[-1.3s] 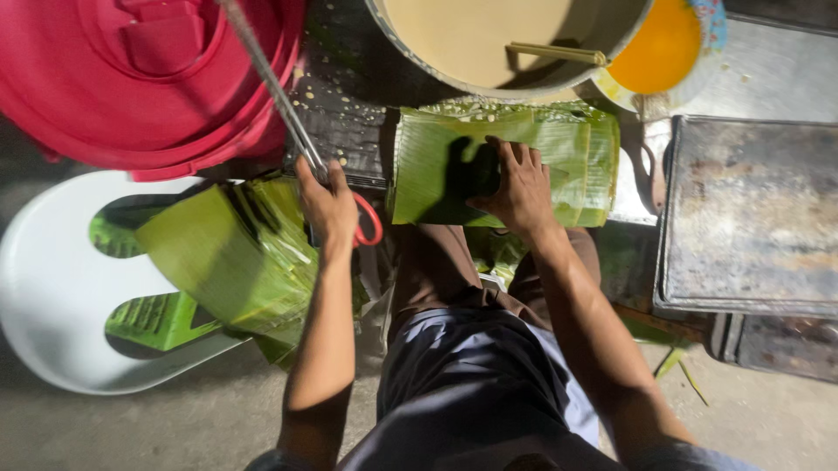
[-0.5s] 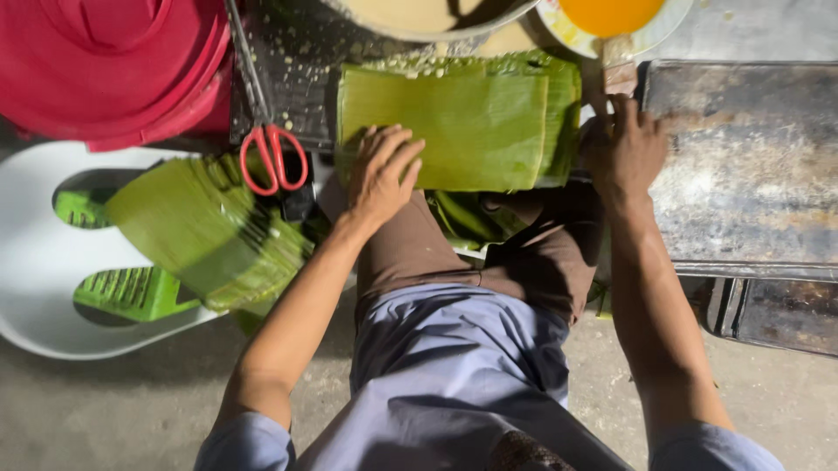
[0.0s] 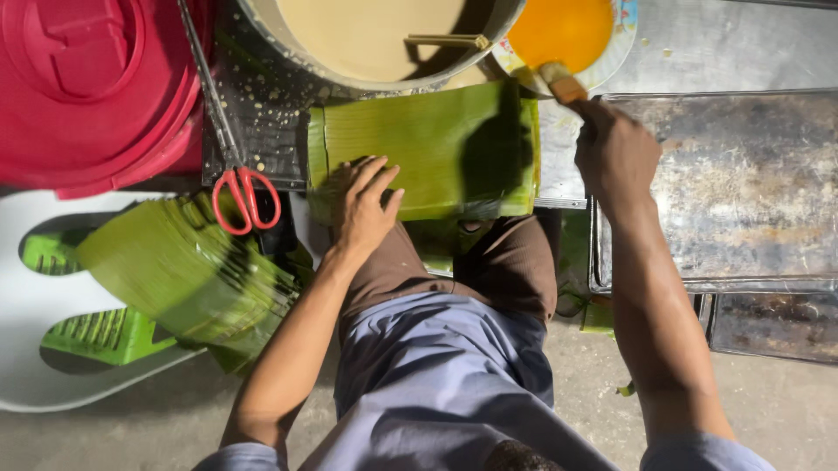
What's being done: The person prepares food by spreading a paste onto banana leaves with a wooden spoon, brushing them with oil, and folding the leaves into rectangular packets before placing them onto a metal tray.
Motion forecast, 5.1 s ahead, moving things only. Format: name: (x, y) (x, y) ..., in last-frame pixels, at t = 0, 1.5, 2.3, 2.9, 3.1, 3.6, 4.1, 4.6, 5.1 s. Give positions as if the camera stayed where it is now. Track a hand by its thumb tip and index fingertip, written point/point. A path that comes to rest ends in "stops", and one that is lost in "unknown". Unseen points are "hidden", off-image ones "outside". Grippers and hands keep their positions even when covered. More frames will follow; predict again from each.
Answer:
wooden pastry brush: (574, 96) (580, 131) stops
wooden spoon: (445, 41) outside (453, 150) (443, 41) (456, 45) (476, 26) stops
banana leaf wrapper: (426, 150) (423, 152) (431, 145) (437, 148) (438, 149) (440, 138) (435, 146) (451, 146) (453, 143)
left hand: (401, 191)/(394, 165) (386, 200)/(384, 196) (389, 200)/(387, 193) (388, 151)/(388, 144) (387, 146)/(388, 126) (397, 152)/(397, 117) (398, 160)/(400, 150) (395, 157)/(397, 149) (392, 155)/(401, 138)
right hand: (589, 117)/(574, 99) outside (500, 156)/(490, 154) (494, 55)/(477, 45) (490, 88)/(493, 84) (482, 142)/(478, 117) (492, 155)/(487, 140) (516, 159)/(529, 154) (518, 156)/(525, 154)

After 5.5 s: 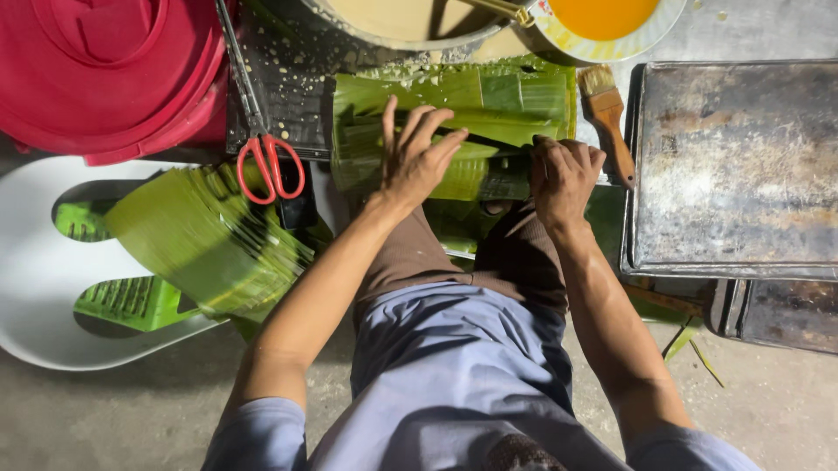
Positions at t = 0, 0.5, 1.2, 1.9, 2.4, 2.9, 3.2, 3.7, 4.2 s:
wooden pastry brush: (609, 119) (609, 119) (609, 119) (609, 119) (609, 119) (609, 119) (609, 119) (609, 119) (618, 80)
banana leaf wrapper: (471, 133) (454, 148) (449, 166) (460, 160) (465, 154) (503, 170) (655, 194) (658, 181) (658, 181)
banana leaf wrapper: hidden hidden hidden hidden hidden (431, 154) (431, 154) (431, 154) (445, 142)
left hand: (453, 149)/(461, 137) (415, 169)/(422, 158) (419, 182)/(423, 177) (413, 142)/(401, 121) (410, 180)/(429, 159) (464, 125)/(464, 131) (633, 156)/(651, 138) (497, 220)/(503, 198) (443, 198)/(438, 170)
right hand: (533, 155)/(534, 148) (535, 153)/(533, 133) (481, 184)/(501, 128) (489, 173)/(505, 133) (524, 130)/(541, 135) (525, 198)/(533, 168) (652, 228)/(671, 210) (612, 182)/(646, 151) (638, 84)/(630, 72)

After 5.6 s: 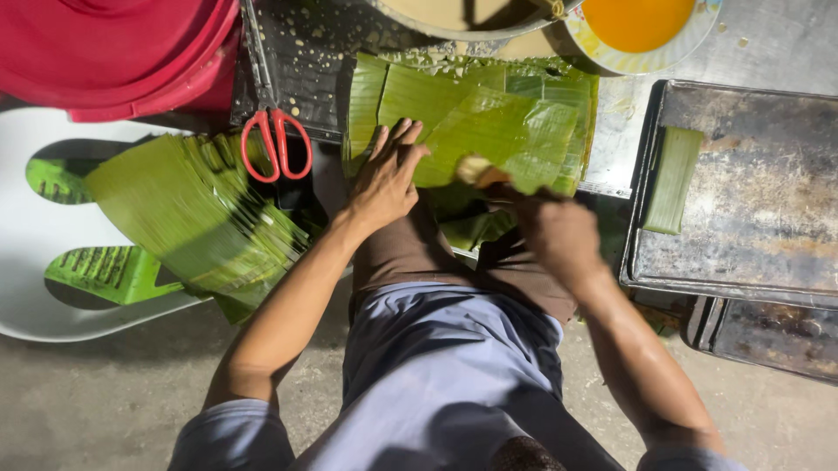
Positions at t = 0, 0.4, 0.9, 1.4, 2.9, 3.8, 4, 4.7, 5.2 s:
wooden pastry brush: (503, 187) (494, 153) (614, 95) (606, 121) stops
wooden spoon: (547, 4) (547, 4) (547, 4) outside (509, 7) outside stops
banana leaf wrapper: (478, 131) (458, 123) (459, 116) (447, 106) (474, 113) (481, 104) (480, 113) (511, 142) (542, 145)
left hand: (409, 183)/(424, 147) (427, 188)/(420, 135) (419, 173)/(417, 166) (411, 171)/(410, 167) (416, 112)/(412, 103) (420, 117)/(422, 105) (416, 124)/(409, 114) (449, 156)/(427, 102) (441, 149)/(444, 138)
right hand: (519, 211)/(510, 190) (492, 201)/(510, 184) (597, 113)/(611, 92) outside (565, 52)/(553, 31) (519, 136)/(510, 124) (502, 155)/(521, 111) (524, 157)/(560, 121) (519, 167)/(523, 133)

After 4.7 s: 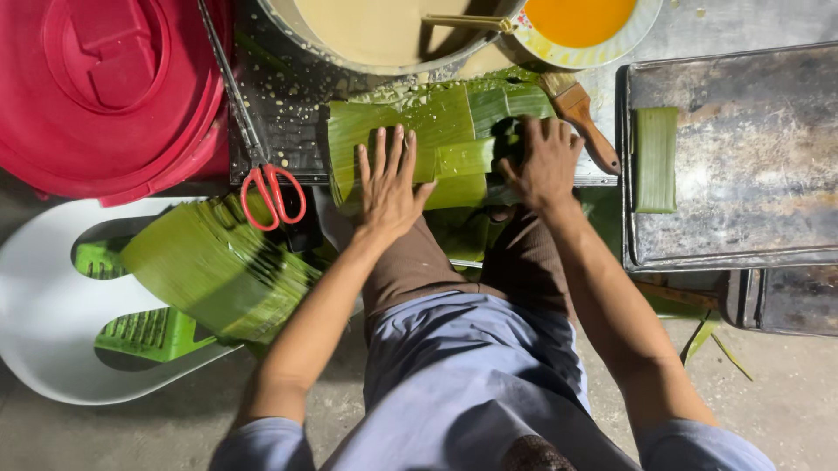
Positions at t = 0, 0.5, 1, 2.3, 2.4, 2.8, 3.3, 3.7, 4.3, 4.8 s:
wooden pastry brush: (579, 115) (579, 115) (579, 115) (579, 115) (579, 115) (611, 94) (480, 158) (588, 92) (601, 93) (601, 93)
wooden spoon: (466, 21) (466, 21) (466, 21) (466, 21) (466, 21) (466, 21) (466, 21) (466, 21) (454, 12) (488, 42)
banana leaf wrapper: (461, 158) (451, 161) (695, 172) (687, 165) stops
banana leaf wrapper: (403, 124) (403, 124) (403, 124) (403, 124) (403, 124) (402, 152) (426, 136) (427, 135) (427, 142) (420, 142)
left hand: (433, 178)/(402, 133) (423, 173)/(424, 162) (708, 126)/(723, 106) (559, 239)/(562, 191) (531, 252)/(543, 220) (405, 196)/(393, 162) (398, 199)/(403, 181) (389, 191)/(400, 181) (393, 194)/(397, 188) (394, 192)/(393, 183)
right hand: (506, 166)/(534, 127) (499, 177)/(495, 145) (710, 217)/(734, 201) (606, 202)/(619, 190) (603, 168)/(617, 148) (615, 124)/(619, 102) (500, 181)/(486, 160) (582, 124)/(571, 104) (472, 8)/outside (521, 24)/(518, 18)

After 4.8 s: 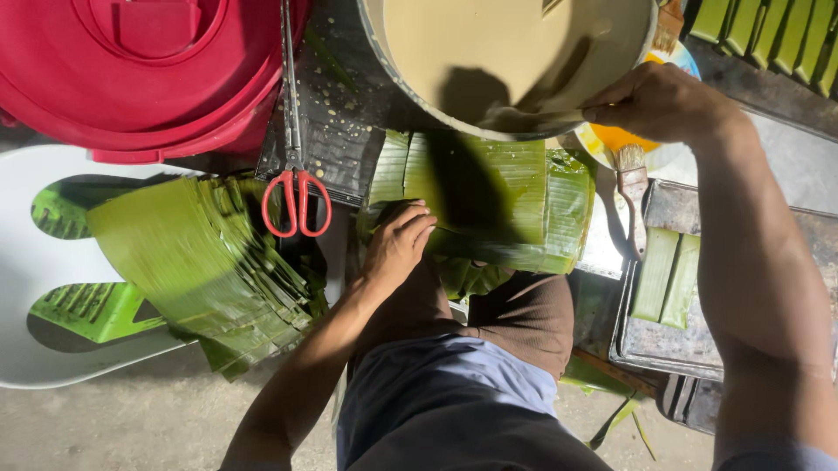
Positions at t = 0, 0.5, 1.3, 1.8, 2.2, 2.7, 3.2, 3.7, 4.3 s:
wooden spoon: (557, 115) (511, 197) (559, 95) (554, 89) stops
banana leaf wrapper: (475, 190) (479, 177) (489, 188) (487, 192) (492, 196) (494, 209) (502, 213) (693, 349) (697, 348)
left hand: (431, 229)/(432, 219) (435, 222)/(432, 214) (440, 177)/(444, 153) (445, 183)/(450, 176) (456, 179)/(445, 160) (463, 217)/(443, 173) (444, 206)/(448, 194) (632, 328)/(643, 311) (441, 259)/(442, 233)
right hand: (598, 112)/(593, 104) (552, 214)/(534, 207) (575, 138)/(584, 129) (531, 195)/(522, 173) (511, 230)/(533, 186) (531, 219)/(541, 195) (522, 229)/(524, 197) (710, 351)/(718, 345) (620, 217)/(639, 191)

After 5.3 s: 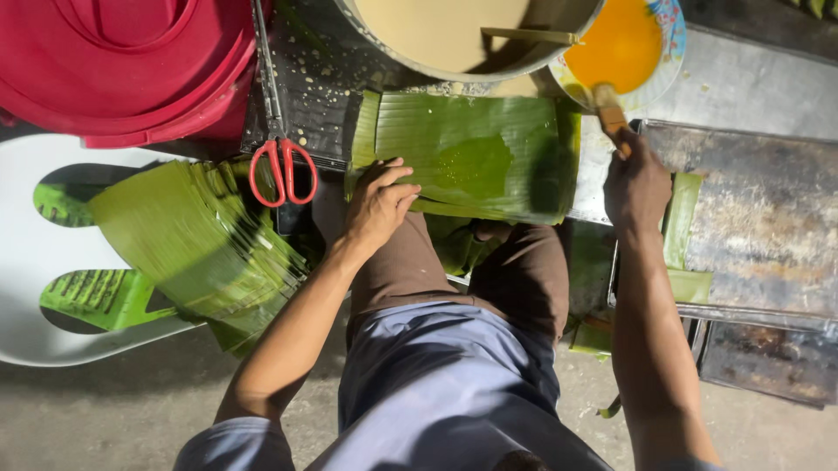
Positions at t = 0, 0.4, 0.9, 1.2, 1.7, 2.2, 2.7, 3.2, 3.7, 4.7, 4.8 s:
wooden pastry brush: (615, 128) (612, 135) (606, 144) stops
wooden spoon: (529, 35) (515, 46) (571, 14) (505, 82) (500, 186) (504, 40) (529, 46) stops
banana leaf wrapper: (469, 150) (468, 164) (462, 163) (459, 163) (463, 154) (464, 153) (458, 145) (459, 155) (457, 158) (477, 171) (474, 168)
left hand: (413, 196)/(414, 190) (415, 207)/(414, 202) (413, 203)/(411, 198) (411, 203)/(409, 197) (410, 208)/(409, 201) (404, 151)/(407, 131) (417, 162)/(419, 102) (415, 157)/(420, 114) (416, 169)/(410, 165) (419, 193)/(438, 172) (421, 194)/(438, 174)
right hand: (620, 152)/(622, 131) (525, 42)/(531, 33) (616, 17)/(605, 18) (561, 75)/(547, 69) (542, 205)/(526, 192) (542, 69)/(534, 68) (499, 149)/(499, 119) (509, 149)/(505, 133) (496, 186)/(504, 153) (531, 157)/(543, 143) (510, 158)/(516, 144)

